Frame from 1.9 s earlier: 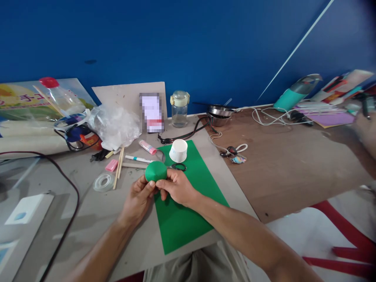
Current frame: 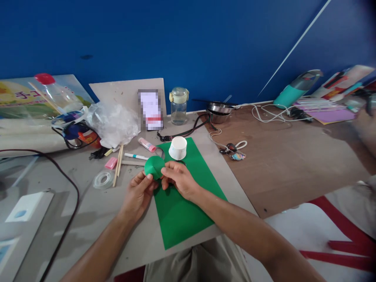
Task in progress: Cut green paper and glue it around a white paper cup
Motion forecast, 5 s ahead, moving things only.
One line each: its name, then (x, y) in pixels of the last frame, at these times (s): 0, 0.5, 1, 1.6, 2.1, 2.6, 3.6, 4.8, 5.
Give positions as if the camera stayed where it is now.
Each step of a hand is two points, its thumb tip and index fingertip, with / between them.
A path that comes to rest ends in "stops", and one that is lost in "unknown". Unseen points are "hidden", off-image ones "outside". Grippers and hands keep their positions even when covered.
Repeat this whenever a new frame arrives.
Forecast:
right hand: (159, 169)/(164, 174) (160, 169)/(168, 173) (158, 173)/(164, 177) (159, 173)/(163, 177) (155, 175)/(161, 180) (159, 176)/(163, 179) stops

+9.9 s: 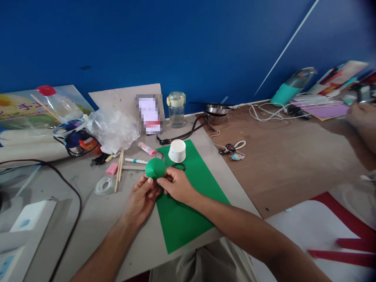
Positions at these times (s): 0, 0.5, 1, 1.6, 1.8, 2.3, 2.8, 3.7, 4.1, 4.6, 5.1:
green paper circle: (155, 168) (155, 169) (155, 169) (154, 169) (154, 170) (155, 170) (155, 172) (153, 178) (152, 177) (158, 181) (161, 189)
left hand: (154, 177)/(151, 181) (154, 177)/(151, 182) (153, 178)/(150, 183) (154, 177)/(150, 183) (153, 177)/(151, 181) (155, 178)/(152, 178) (157, 180)/(156, 177) (151, 179)/(146, 185) (150, 178)/(146, 185) (157, 185)/(157, 186) (162, 190)/(162, 190)
right hand: (158, 180)/(163, 182) (157, 182)/(161, 183) (157, 177)/(164, 183) (166, 165)/(163, 181) (166, 165)/(163, 181) (155, 183)/(160, 182) (157, 184)/(163, 185) (155, 190)/(159, 192) (158, 179)/(164, 182) (163, 175)/(167, 178) (160, 180)/(165, 182)

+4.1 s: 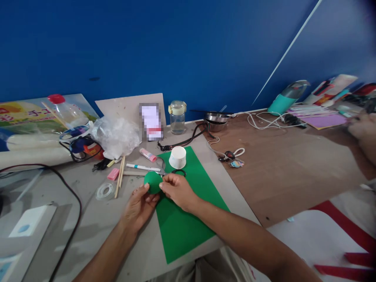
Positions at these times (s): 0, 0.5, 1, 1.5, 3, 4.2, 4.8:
green paper circle: (153, 183) (159, 187) (161, 195) (162, 198) (162, 201) (163, 198) (164, 198)
left hand: (151, 184)/(146, 191) (158, 191)/(157, 192) (163, 196)/(162, 196) (162, 193)/(163, 194) (160, 189)/(156, 199) stops

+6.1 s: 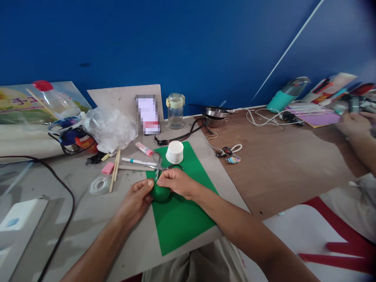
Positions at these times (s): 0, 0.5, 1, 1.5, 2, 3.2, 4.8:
green paper circle: (160, 191) (159, 193) (159, 193) (159, 193) (160, 198) (156, 183) (157, 189)
pink and white glue stick: (145, 149) (145, 149) (145, 149) (145, 149) (145, 149) (145, 149) (134, 146)
left hand: (156, 181)/(153, 192) (157, 188)/(156, 191) (157, 187)/(157, 191) (150, 180)/(152, 192) (156, 185)/(150, 196) (148, 177)/(147, 180) (153, 183)/(155, 178)
right hand: (152, 183)/(163, 185) (150, 185)/(160, 186) (150, 185)/(160, 186) (152, 185)/(162, 185) (152, 188)/(162, 188) (160, 178)/(162, 177) (137, 150)/(137, 145)

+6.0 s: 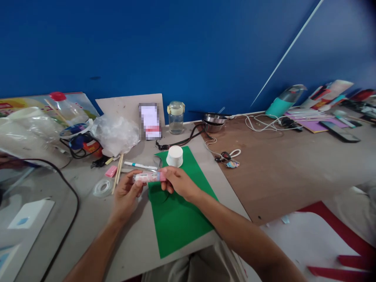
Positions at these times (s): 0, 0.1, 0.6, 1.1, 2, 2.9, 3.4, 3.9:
right hand: (161, 169)/(160, 178) (161, 170)/(163, 180) (161, 173)/(161, 176) (164, 168)/(167, 187) (160, 179)/(162, 174) (163, 171)/(166, 190) (163, 173)/(164, 190) (164, 170)/(162, 188)

